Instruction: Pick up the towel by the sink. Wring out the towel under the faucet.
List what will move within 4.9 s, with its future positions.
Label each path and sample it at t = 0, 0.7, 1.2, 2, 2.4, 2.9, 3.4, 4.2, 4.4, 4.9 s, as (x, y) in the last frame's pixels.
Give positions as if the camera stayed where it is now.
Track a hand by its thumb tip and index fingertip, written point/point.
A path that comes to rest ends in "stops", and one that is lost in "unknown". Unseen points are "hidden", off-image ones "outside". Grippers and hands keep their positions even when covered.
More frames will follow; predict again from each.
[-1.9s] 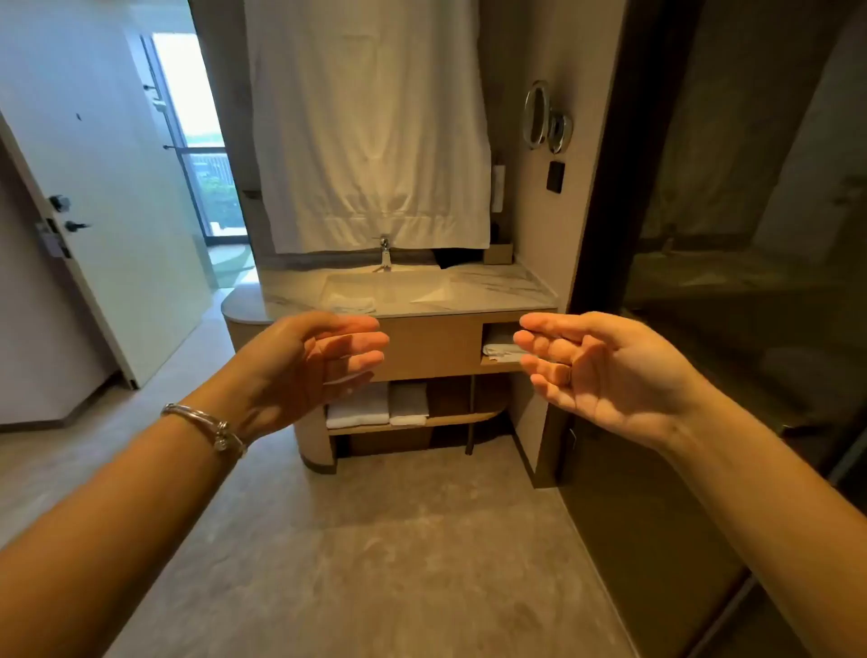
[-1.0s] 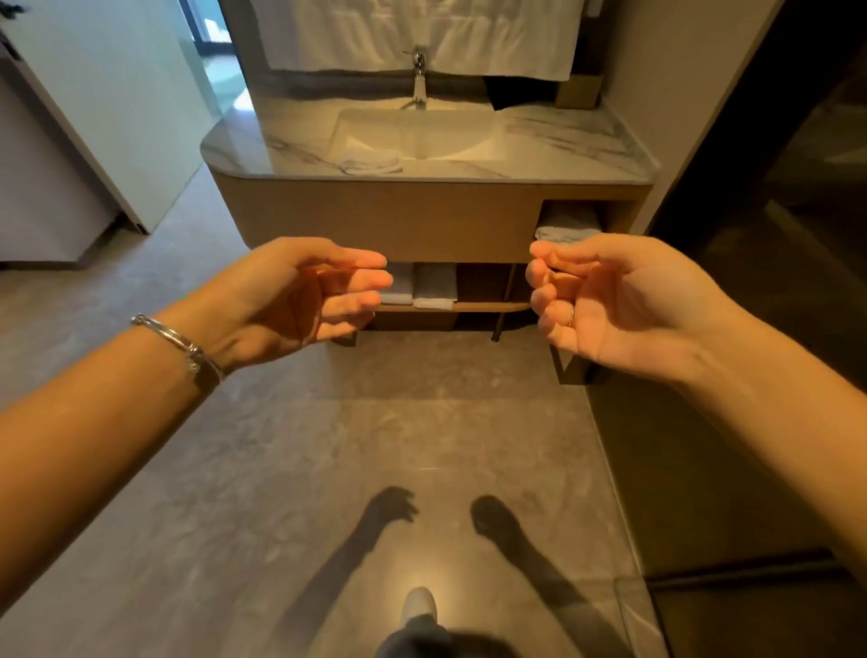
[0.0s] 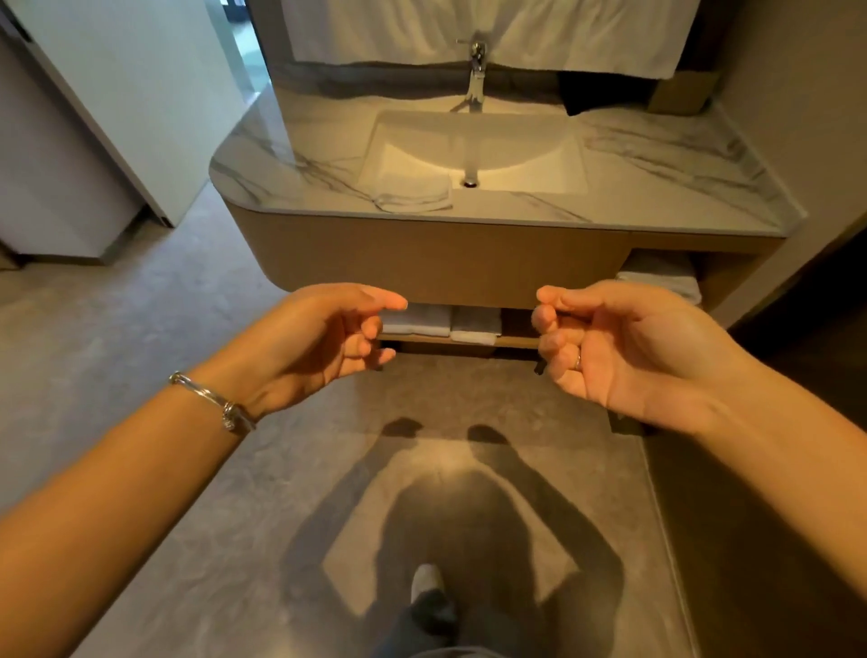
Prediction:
small white towel: (413, 194) (413, 194) (413, 194) (413, 194) (421, 190) (442, 72) (442, 103) (443, 100) (440, 95) (453, 87)
left hand: (386, 300)/(414, 300) (404, 133)/(417, 132) (395, 79)/(404, 79) (415, 147)/(418, 144) (402, 201)/(409, 189) (432, 99)/(432, 78) (431, 112)/(439, 105) (435, 114)/(444, 114) (433, 117)/(443, 115) (440, 101)/(448, 86)
right hand: (553, 303)/(535, 294) (514, 122)/(501, 125) (471, 63)/(464, 67) (446, 120)/(440, 119) (434, 184)/(435, 180) (448, 53)/(441, 77) (443, 112)/(438, 119) (460, 102)/(451, 90) (460, 103)/(446, 81) (446, 98)/(444, 87)

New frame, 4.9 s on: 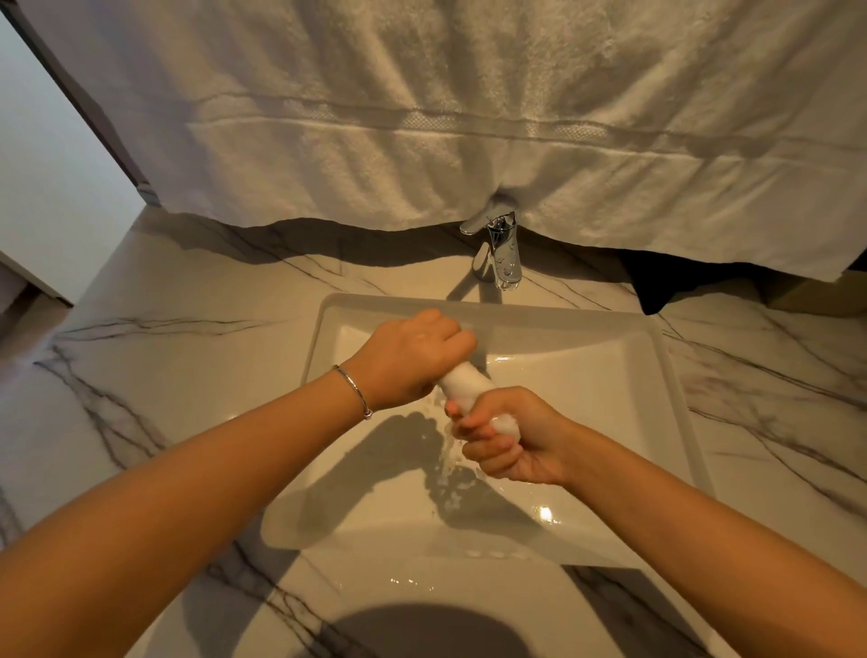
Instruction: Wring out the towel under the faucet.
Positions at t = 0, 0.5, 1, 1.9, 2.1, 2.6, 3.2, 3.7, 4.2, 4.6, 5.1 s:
small white towel: (469, 388) (466, 380) (465, 368) (473, 357) (460, 365) (476, 379) (478, 372) (486, 365) (481, 364) (484, 368) (485, 376)
left hand: (438, 373)/(454, 347) (440, 455)/(474, 420) (435, 369)/(443, 341) (477, 422)/(469, 395) (429, 372)/(439, 344) (448, 400)/(455, 362) (457, 399)/(458, 377) (463, 332)/(484, 309) (459, 345)/(478, 316) (461, 343)/(478, 318) (460, 350)/(477, 326)
right hand: (455, 434)/(451, 418) (496, 350)/(492, 333) (473, 413)/(469, 398) (507, 344)/(479, 305) (470, 395)/(466, 368) (501, 402)/(494, 379) (499, 380)/(489, 356) (459, 409)/(479, 403) (457, 412)/(477, 403) (461, 415)/(481, 405) (464, 425)/(483, 417)

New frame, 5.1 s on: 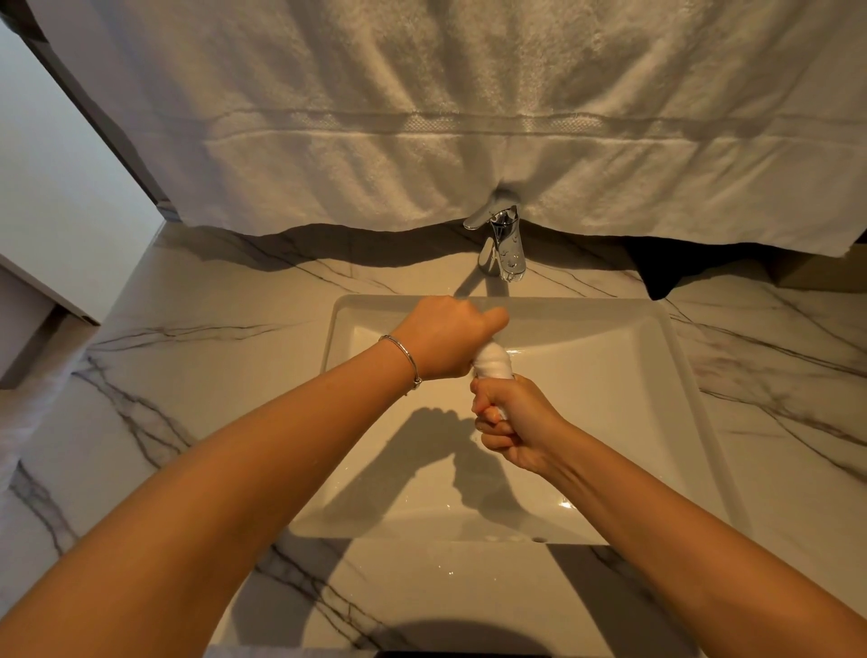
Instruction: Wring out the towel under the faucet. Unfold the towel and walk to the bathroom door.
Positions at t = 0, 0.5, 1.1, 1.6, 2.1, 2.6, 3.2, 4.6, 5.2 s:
small white towel: (493, 362) (491, 371) (480, 367) (483, 354) (481, 371) (514, 358) (529, 387) (508, 344) (509, 392)
left hand: (469, 340)/(484, 317) (465, 352)/(481, 327) (456, 384)/(454, 347) (460, 382)/(448, 323) (448, 333)/(450, 345) (516, 349)/(506, 344) (516, 319)/(510, 328) (419, 239)/(433, 256) (418, 269)/(430, 281)
right hand: (475, 411)/(494, 401) (476, 422)/(490, 411) (506, 378)/(505, 354) (513, 374)/(498, 331) (519, 356)/(513, 355) (518, 348)/(506, 322) (548, 351)/(559, 343) (599, 300)/(614, 285) (613, 326)/(631, 309)

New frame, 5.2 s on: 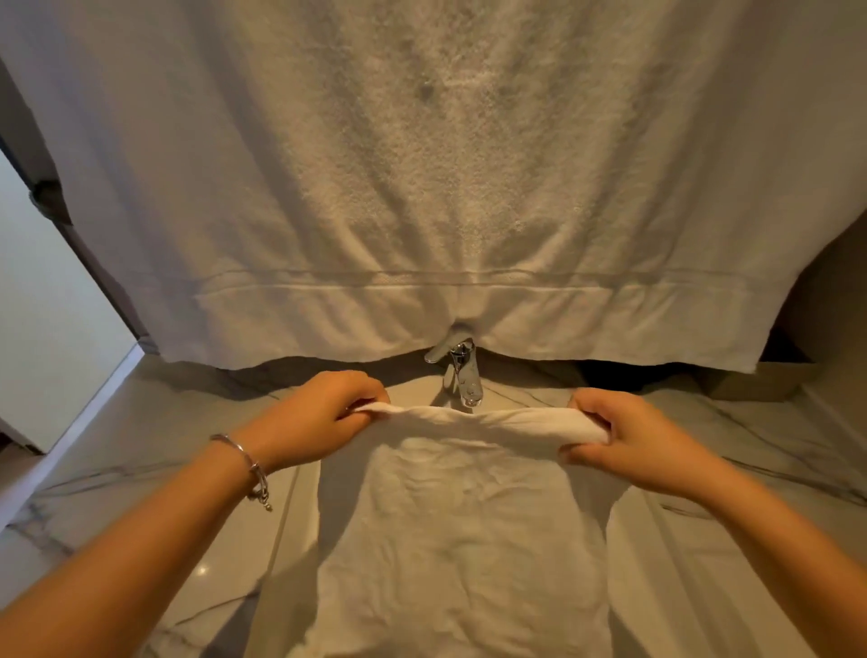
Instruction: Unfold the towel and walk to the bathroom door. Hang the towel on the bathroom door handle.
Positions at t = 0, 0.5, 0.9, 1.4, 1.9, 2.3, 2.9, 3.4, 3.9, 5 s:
small white towel: (467, 529) (494, 350) (595, 559) outside hidden hidden hidden hidden hidden hidden
left hand: (380, 410)/(392, 420) (400, 417)/(389, 424) (507, 398)/(475, 408) outside unknown
right hand: (556, 457)/(568, 441) (606, 455)/(617, 461) (759, 515)/(709, 439) unknown

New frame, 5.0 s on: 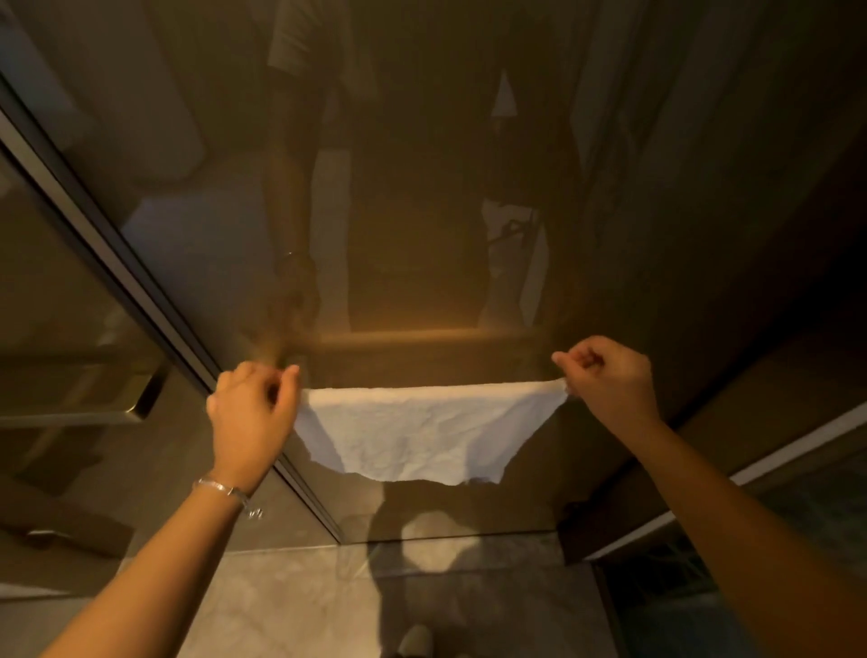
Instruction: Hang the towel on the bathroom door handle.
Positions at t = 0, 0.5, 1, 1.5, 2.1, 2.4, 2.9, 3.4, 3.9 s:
left hand: (293, 368)/(287, 401) (262, 424)/(282, 433) (316, 421)/(333, 410) (321, 440)/(327, 431) (309, 455)/(326, 432) (339, 465)/(341, 440) (322, 479)/(321, 471) (322, 472)/(318, 483) (320, 474)/(316, 486)
right hand: (553, 359)/(566, 373) (553, 402)/(548, 386) (540, 402)/(528, 392) unknown

